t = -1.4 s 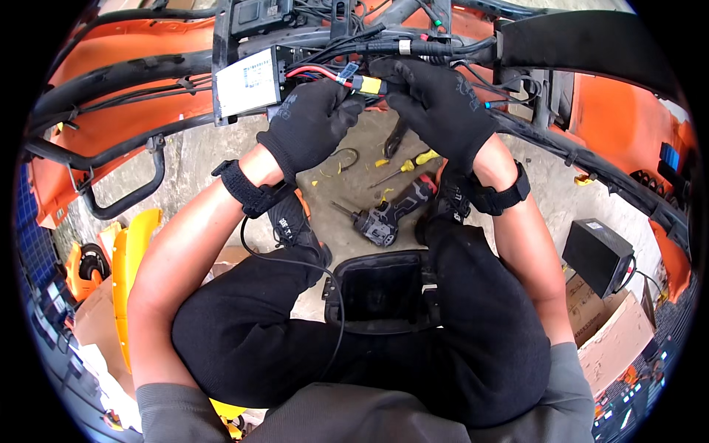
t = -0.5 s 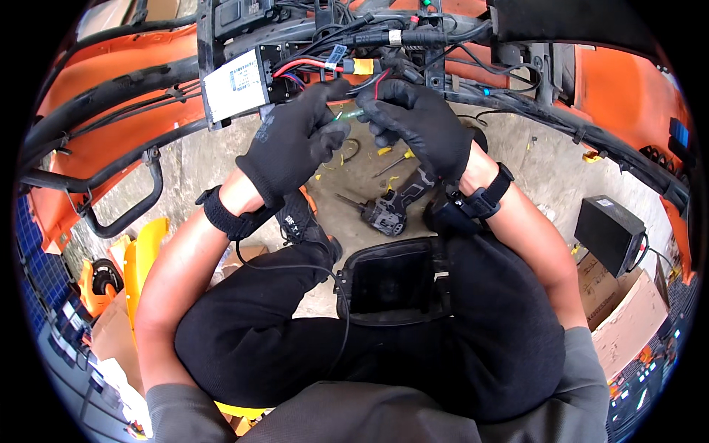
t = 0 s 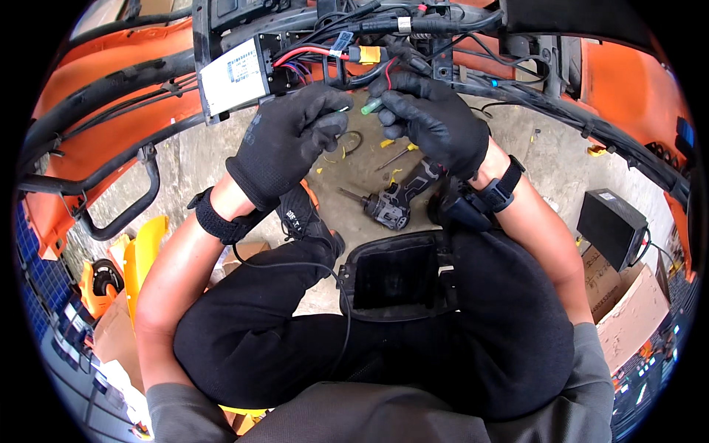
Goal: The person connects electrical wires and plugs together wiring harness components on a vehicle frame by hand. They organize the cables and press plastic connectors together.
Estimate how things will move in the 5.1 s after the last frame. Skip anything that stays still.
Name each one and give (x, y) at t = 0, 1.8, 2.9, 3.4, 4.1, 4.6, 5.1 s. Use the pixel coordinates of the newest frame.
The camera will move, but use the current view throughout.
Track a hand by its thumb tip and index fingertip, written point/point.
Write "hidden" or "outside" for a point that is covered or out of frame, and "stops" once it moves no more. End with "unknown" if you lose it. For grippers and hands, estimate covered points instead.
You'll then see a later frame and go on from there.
wire with green bullet terminal: (342, 110) (338, 102) (338, 103) (337, 100) (343, 90) (337, 92) (334, 97)
red wire with clear sleeve: (377, 101) (368, 89) (366, 88) (368, 86) (370, 83) (369, 81) (373, 77)
left hand: (340, 124)/(348, 102) (354, 112)/(348, 107) (349, 114)/(345, 106) (349, 112)/(343, 107) (363, 99)/(356, 98) (361, 106)/(357, 90) (361, 108)/(355, 85)
right hand: (387, 96)/(371, 93) (378, 79)/(364, 89) (378, 79)/(362, 83) (376, 84)/(364, 86) (378, 81)/(363, 84) (376, 83)/(361, 81) (367, 87)/(356, 95)

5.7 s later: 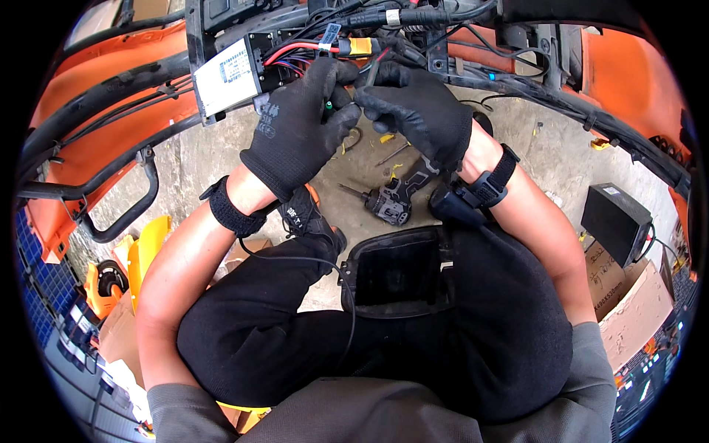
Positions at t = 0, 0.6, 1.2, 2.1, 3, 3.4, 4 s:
wire with green bullet terminal: (329, 105) (332, 98) (336, 99) (340, 94) (345, 91) stops
left hand: (353, 112)/(351, 77) (329, 109)/(341, 91) (325, 114)/(332, 102) (326, 116)/(330, 113) (339, 106)/(341, 97) (336, 113)/(342, 99) (336, 112)/(344, 97)
right hand: (359, 93)/(356, 96) (374, 84)/(360, 85) (367, 79)/(357, 78) (362, 82)/(356, 76) (361, 77)/(355, 84) (361, 75)/(356, 88) (366, 74)/(352, 82)

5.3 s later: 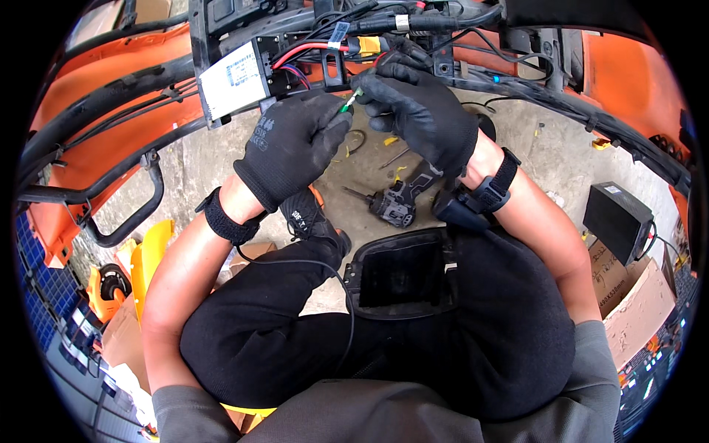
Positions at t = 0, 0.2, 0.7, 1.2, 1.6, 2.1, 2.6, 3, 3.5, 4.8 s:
red and blue wires with black plug: hidden hidden hidden hidden hidden hidden hidden (308, 121) (318, 118) (319, 130)
left hand: (345, 120)/(343, 112) (347, 120)/(339, 117) (342, 120)/(338, 112) (338, 111)/(337, 95) (339, 114)/(339, 101) (340, 114)/(340, 100) (329, 110)/(325, 77) (223, 97)/(224, 84) (312, 138)/(314, 118) (307, 80)/(310, 48)
right hand: (370, 77)/(362, 89) (371, 72)/(361, 84) (357, 86)/(348, 97) (360, 82)/(358, 99) (358, 85)/(357, 103) (355, 86)/(356, 107) (363, 116)/(359, 120) (383, 127)/(372, 124) (382, 121)/(373, 126) (390, 92)/(386, 55)

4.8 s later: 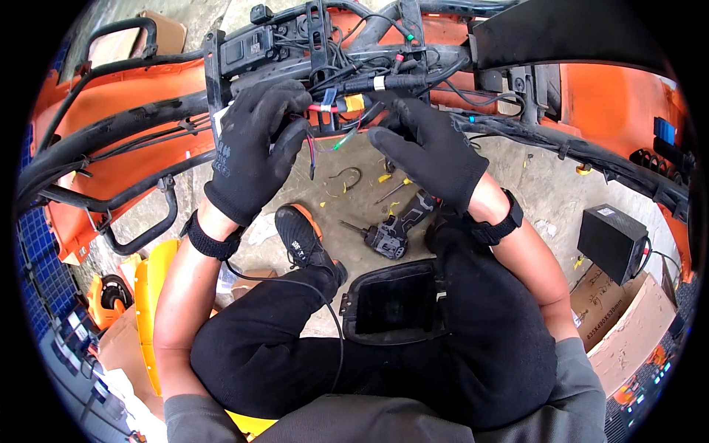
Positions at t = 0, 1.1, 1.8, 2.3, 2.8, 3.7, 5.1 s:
black wiring harness with white band: (379, 83) (370, 76) (376, 88) (382, 102) (384, 100) (386, 106) (382, 120)
black cable with blue plug: (472, 119) (472, 119) (472, 119) (440, 116) (442, 118) (483, 85) (465, 127)
black cables with yellow-tipped plug: hidden hidden hidden (342, 99) (344, 92) (329, 79) (349, 85)
left hand: (305, 126)/(306, 99) (308, 103)/(313, 81) (319, 104)/(326, 85) (317, 120)/(323, 103) (318, 117)/(325, 97) (312, 112)/(321, 91) (333, 111)/(332, 100)
right hand: (374, 137)/(374, 102) (398, 184)/(385, 163) (499, 120)/(498, 94) (481, 159)/(470, 143) (481, 159)/(473, 140) (508, 148)/(507, 130) (488, 156)/(480, 133)

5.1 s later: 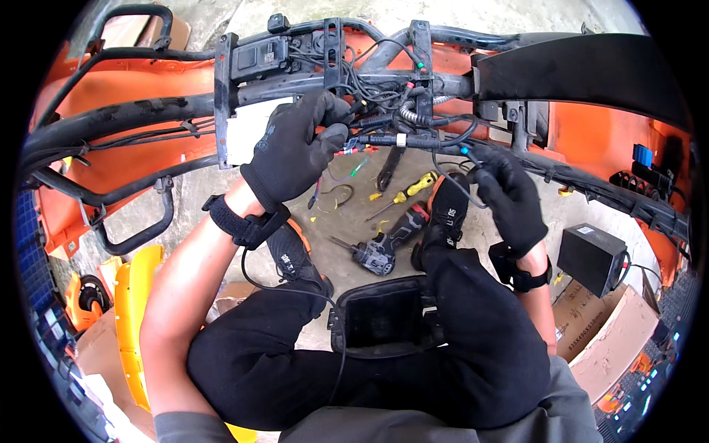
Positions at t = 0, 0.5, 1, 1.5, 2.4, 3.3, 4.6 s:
black cable with blue plug: (464, 152) (440, 163) stops
black cables with yellow-tipped plug: (359, 105) (361, 101) (351, 108) (341, 129) (350, 140) (342, 130) (331, 110)
black cable with red plug: (410, 85) (410, 85) (410, 85) (413, 92) (391, 71) (413, 74) (392, 94)
left hand: (342, 129)/(341, 118) (343, 124)/(351, 103) (337, 131)/(343, 116) (336, 139)/(336, 135) (332, 150)/(332, 145) (335, 151)/(334, 135) (337, 120)/(353, 110)
right hand: (480, 179)/(473, 157) (506, 191)/(506, 163) (458, 82)/(446, 67) (422, 102)/(408, 83) (423, 47)/(410, 53) (417, 58)/(396, 69) (413, 73)/(395, 63)

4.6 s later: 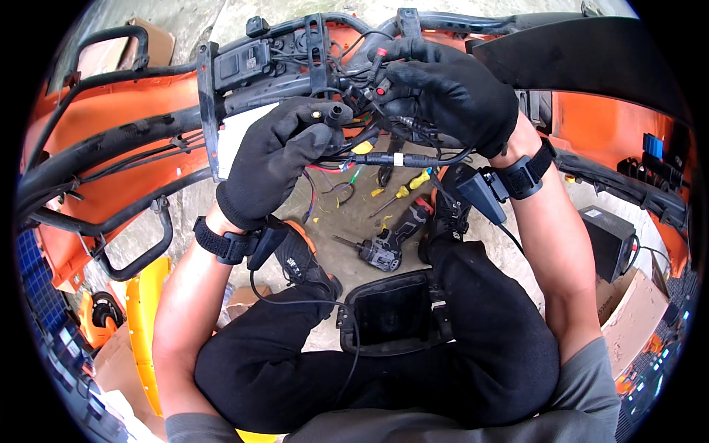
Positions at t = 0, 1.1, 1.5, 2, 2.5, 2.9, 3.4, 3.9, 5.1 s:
black cables with yellow-tipped plug: (318, 114) (352, 122) (352, 122) (352, 122) (352, 122) (352, 122) (352, 122) (352, 122) hidden
black cable with red plug: (381, 91) (408, 72) (408, 78) (417, 86) (415, 81) (412, 79) (411, 83) hidden hidden
cable with black barrel connector: hidden hidden hidden hidden hidden (334, 76) (327, 83) (330, 114) (283, 103)
cable with round metal-rimmed plug: hidden hidden hidden hidden hidden (363, 132) (363, 132) (370, 133) (314, 134)
left hand: (324, 126)/(341, 111) (297, 154)/(282, 106) (295, 186)/(300, 132) (304, 178)/(318, 142) (291, 165)/(291, 107) (315, 101)/(329, 74) (312, 93)/(322, 81) (313, 125)/(326, 108) (274, 105)/(295, 89)
right hand: (401, 66)/(381, 57) (424, 79)/(408, 65) (429, 88)/(414, 75) (444, 99)/(422, 79) (442, 93)/(425, 77) (432, 93)/(421, 79) (434, 95)/(420, 75) (391, 153)/(387, 130) (326, 147)/(305, 123)

